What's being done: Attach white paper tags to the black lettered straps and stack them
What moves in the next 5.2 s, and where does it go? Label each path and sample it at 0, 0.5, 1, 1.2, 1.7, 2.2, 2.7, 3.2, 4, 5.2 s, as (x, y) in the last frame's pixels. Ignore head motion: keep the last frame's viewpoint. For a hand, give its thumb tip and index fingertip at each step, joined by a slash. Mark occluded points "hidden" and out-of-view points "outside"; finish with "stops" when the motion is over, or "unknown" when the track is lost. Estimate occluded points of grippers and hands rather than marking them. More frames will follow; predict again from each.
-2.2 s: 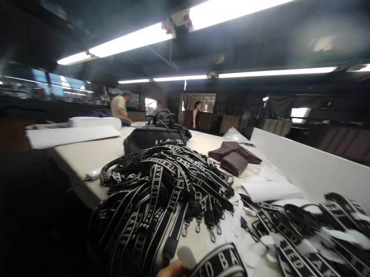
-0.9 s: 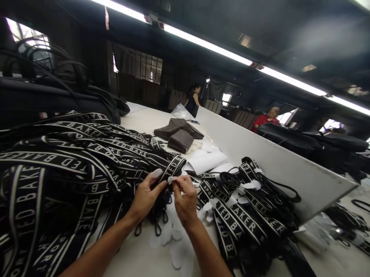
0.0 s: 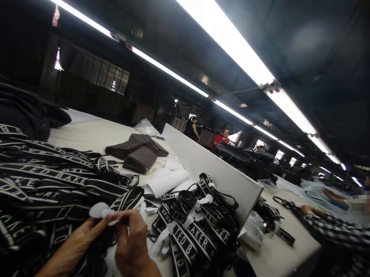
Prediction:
black lettered strap: (113, 215) (109, 216) (105, 216) (105, 221) (113, 227) (106, 233) (100, 253) (101, 257) (100, 262) (104, 258)
white paper tag: (105, 213) (100, 211) (94, 209) (98, 208) (114, 217) (114, 217) (116, 224) (122, 226) (117, 229) (118, 230)
right hand: (120, 224)/(112, 221) (155, 199)/(157, 202) (152, 208)/(149, 199) (133, 216)/(130, 208) (116, 230)/(120, 225) (119, 225)/(115, 230) (116, 225)/(118, 230) (117, 227)/(122, 224) (119, 226)/(117, 229) (122, 225)/(129, 214)

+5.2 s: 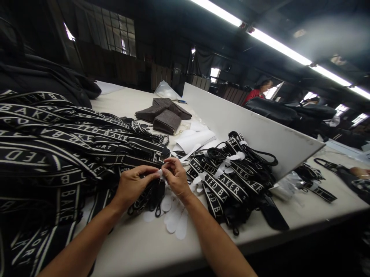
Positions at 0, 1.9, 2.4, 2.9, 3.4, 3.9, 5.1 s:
black lettered strap: (155, 189) hidden hidden (157, 158) (157, 170) (160, 170) (178, 156)
white paper tag: (160, 173) hidden hidden (156, 164) (158, 165) (158, 166) (174, 157)

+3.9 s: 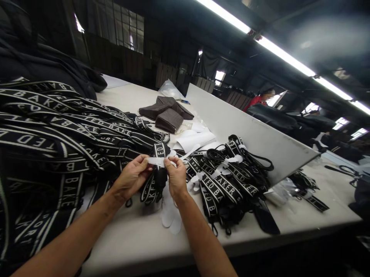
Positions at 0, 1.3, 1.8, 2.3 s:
black lettered strap: (160, 165) (179, 153) (209, 163) (210, 163)
white paper tag: (158, 162) (175, 154) hidden hidden
left hand: (151, 159)/(151, 159) (167, 182)/(167, 159) unknown
right hand: (166, 159)/(167, 159) (177, 156)/(177, 149) (215, 173)/(217, 161) (205, 182)/(203, 172)

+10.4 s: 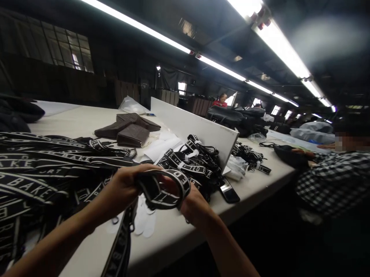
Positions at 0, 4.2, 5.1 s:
black lettered strap: (162, 189) (126, 174) (117, 188)
left hand: (154, 180)/(163, 174) (98, 146)/(96, 145) (92, 175)/(95, 165)
right hand: (175, 176)/(161, 179) (162, 201)/(150, 205) (142, 208)/(144, 206)

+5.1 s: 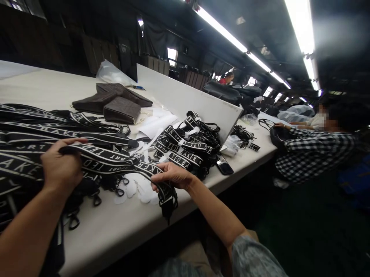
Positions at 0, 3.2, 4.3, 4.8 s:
black lettered strap: (119, 163) (131, 151) (101, 144) (117, 155)
right hand: (151, 180)/(151, 179) (144, 134)/(144, 133) (152, 138)/(153, 142) (152, 136)/(150, 144)

